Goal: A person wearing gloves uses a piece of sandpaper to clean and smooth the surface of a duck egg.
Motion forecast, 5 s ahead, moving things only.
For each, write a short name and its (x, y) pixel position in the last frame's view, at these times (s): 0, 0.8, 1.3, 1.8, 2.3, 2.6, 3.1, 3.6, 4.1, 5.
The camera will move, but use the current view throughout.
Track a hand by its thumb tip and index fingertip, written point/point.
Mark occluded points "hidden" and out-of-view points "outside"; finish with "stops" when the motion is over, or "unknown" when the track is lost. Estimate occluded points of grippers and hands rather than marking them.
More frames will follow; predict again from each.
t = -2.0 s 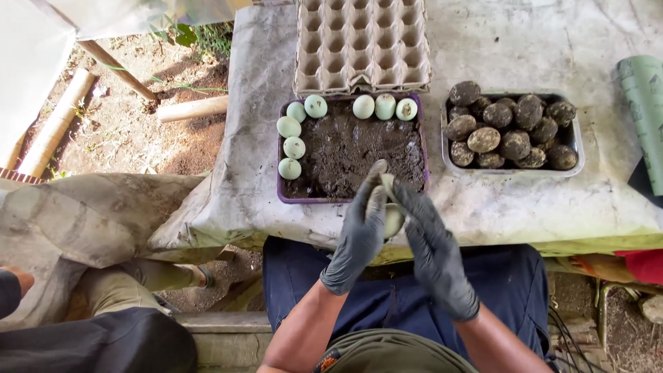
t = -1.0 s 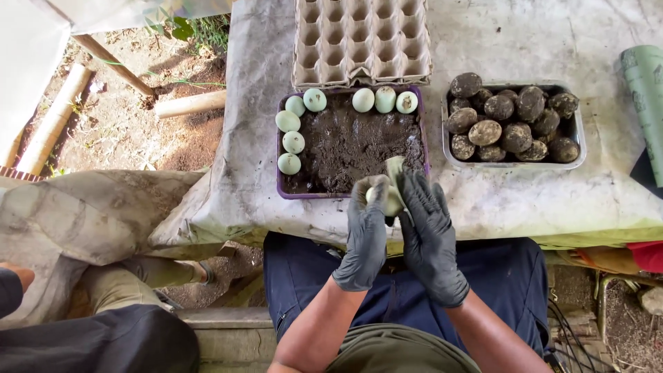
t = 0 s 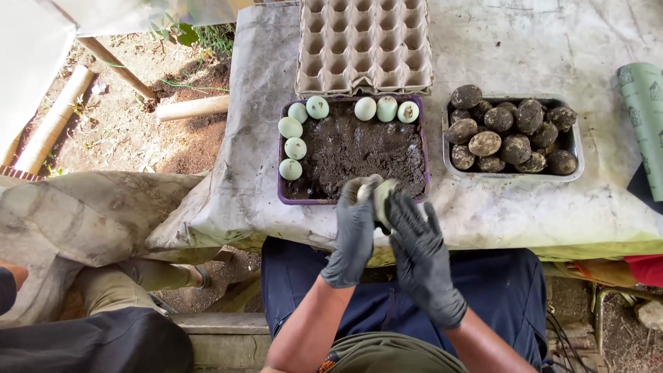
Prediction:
pale green duck egg: (371, 197) (387, 206) (372, 203) (389, 205) (387, 214) (373, 205) (383, 203) (388, 214) (386, 212) (389, 217)
small piece of sandpaper: (383, 199) (396, 187) (382, 198) (410, 202) (403, 203) (387, 204) (404, 207) (426, 213) (401, 214) (404, 213)
left hand: (373, 182)/(376, 180) (383, 186)/(389, 185) (380, 194)/(383, 191) (394, 197)/(395, 182) (383, 189)/(380, 186) (366, 179)/(373, 167) (380, 184)/(394, 180) (391, 193)/(390, 169) (382, 195)/(387, 173) (379, 194)/(382, 166)
right hand: (393, 234)/(386, 204) (401, 214)/(398, 184) (390, 233)/(384, 201) (410, 214)/(407, 188) (405, 212)/(395, 190) (390, 226)/(378, 201) (405, 217)/(400, 194) (415, 208)/(410, 183) (400, 225)/(395, 191) (405, 230)/(398, 196)

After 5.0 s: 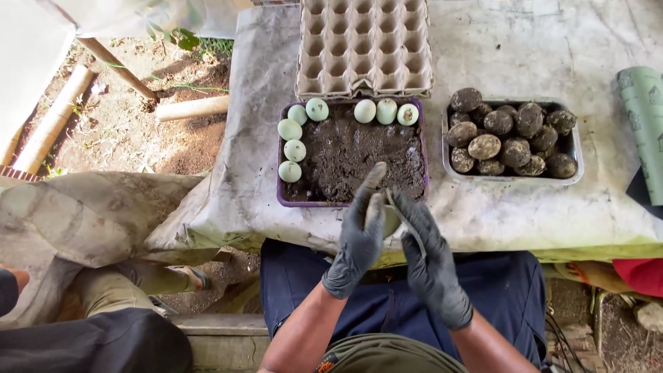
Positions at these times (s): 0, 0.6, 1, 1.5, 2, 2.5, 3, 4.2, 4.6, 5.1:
pale green duck egg: (387, 220) (389, 214) (382, 211) (383, 199) (399, 212) (389, 214) (395, 216) (381, 203) (380, 208) (381, 213)
small piece of sandpaper: (402, 217) (398, 212) (395, 218) (402, 218) (411, 201) (404, 212) (406, 209) (381, 216) (393, 237) (396, 233)
left hand: (378, 197)/(381, 169) (386, 190)/(396, 179) (377, 186)/(378, 191) (374, 189)/(380, 185) (396, 194)/(409, 193) (385, 192)/(403, 198) (387, 197)/(401, 195) (364, 180)/(385, 182) (360, 184)/(392, 188) (362, 190)/(380, 176)
right hand: (403, 233)/(396, 200) (400, 228)/(392, 195) (393, 230)/(387, 196) (395, 233)/(395, 198) (405, 215)/(405, 182) (408, 228)/(403, 193) (408, 225)/(405, 186) (378, 257)/(370, 222) (392, 244)/(384, 209) (394, 244)/(386, 207)

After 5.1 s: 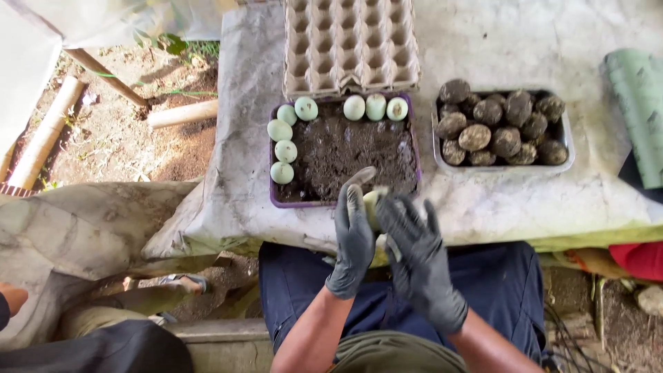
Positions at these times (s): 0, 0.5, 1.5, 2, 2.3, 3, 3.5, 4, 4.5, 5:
pale green duck egg: (372, 210) (371, 211) (365, 220) (372, 224) (380, 219) (367, 219) (378, 217) (376, 222) (377, 229) (367, 209)
small piece of sandpaper: (387, 230) (389, 222) (382, 221) (380, 210) (386, 201) (386, 216) (385, 214) (383, 212) (381, 211) (376, 219)
left hand: (352, 189)/(369, 173) (362, 183)/(376, 195) (357, 186)/(365, 205) (361, 195)/(380, 195) (365, 195)/(370, 186) (355, 194)/(373, 174) (368, 189)/(388, 179) (359, 186)/(374, 198) (367, 200)/(374, 174) (357, 184)/(382, 185)
right hand: (386, 241)/(376, 205) (388, 237)/(377, 203) (386, 240)/(370, 210) (387, 242)/(373, 209) (389, 234)/(378, 203) (392, 239)/(377, 204) (414, 238)/(402, 204) (408, 232)/(397, 199) (387, 234)/(383, 199) (383, 250)/(374, 212)

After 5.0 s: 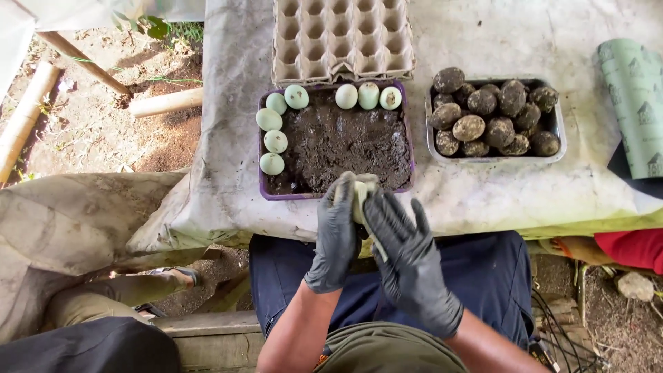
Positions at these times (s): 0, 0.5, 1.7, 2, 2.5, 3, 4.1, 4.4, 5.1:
pale green duck egg: (359, 202) (368, 203) (374, 212) (369, 207) (378, 216) (365, 207) (382, 213) (379, 214) (377, 209)
small piece of sandpaper: (369, 212) (378, 208) (384, 202) (374, 213) (383, 194) (378, 205) (387, 194) (387, 188) (389, 193)
left hand: (349, 176)/(375, 177) (350, 174)/(359, 172) (362, 182)/(356, 180) (362, 180)/(370, 188) (358, 175)/(378, 163) (352, 182)/(349, 178) (385, 194)/(388, 188) (366, 179)/(382, 178) (384, 192)/(381, 191)
right hand: (376, 244)/(367, 206) (377, 231)/(371, 195) (383, 231)/(381, 193) (376, 244)/(366, 207) (392, 227)/(382, 189) (382, 232)/(376, 197) (389, 215)/(382, 183) (392, 214)/(385, 181) (387, 223)/(384, 193)

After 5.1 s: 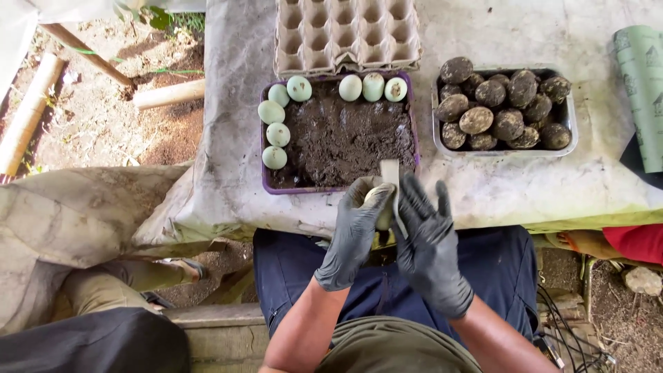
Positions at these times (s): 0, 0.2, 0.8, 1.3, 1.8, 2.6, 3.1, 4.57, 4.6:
pale green duck egg: (380, 205) (368, 200) (372, 196) (372, 190) (368, 197) (377, 209) (373, 198) (385, 216) (388, 219)
small piece of sandpaper: (393, 190) (375, 207) (382, 194) (384, 203) (412, 193) (380, 194) (381, 192) (381, 186) (385, 187)
left hand: (388, 188)/(385, 187) (351, 169)/(382, 178) (371, 176)/(379, 181) (372, 179)/(375, 177) (358, 182)/(378, 184) (370, 178)/(380, 176) (367, 177)/(383, 175) (372, 177)/(382, 163) (379, 181)/(388, 165)
right hand: (390, 220)/(387, 190) (387, 236)/(380, 200) (390, 219)/(383, 182) (390, 226)/(382, 192) (422, 210)/(420, 183) (395, 223)/(382, 193) (387, 234)/(382, 199) (397, 222)/(387, 192) (399, 217)/(388, 187)

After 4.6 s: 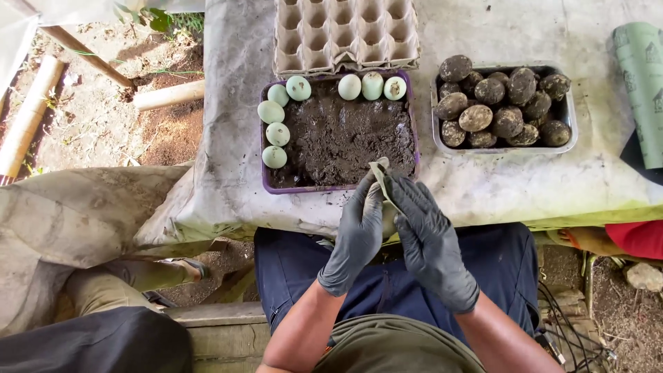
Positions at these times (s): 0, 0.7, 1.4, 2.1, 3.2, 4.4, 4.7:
pale green duck egg: (386, 218) (372, 203) (370, 199) (378, 210) (370, 208) (378, 205) (365, 192)
small piece of sandpaper: (383, 185) (382, 191) (375, 207) (380, 196) (384, 206) (390, 208) (383, 208)
left hand: (377, 180)/(386, 164) (359, 178)/(364, 168) (361, 168)/(374, 163) (374, 173)/(379, 168) (357, 176)/(377, 157) (362, 180)/(379, 186) (351, 172)/(360, 172)
right hand: (397, 216)/(386, 186) (383, 229)/(383, 198) (373, 233)/(365, 199) (385, 217)/(375, 182) (389, 233)/(381, 195) (394, 234)/(391, 195) (386, 232)/(383, 200)

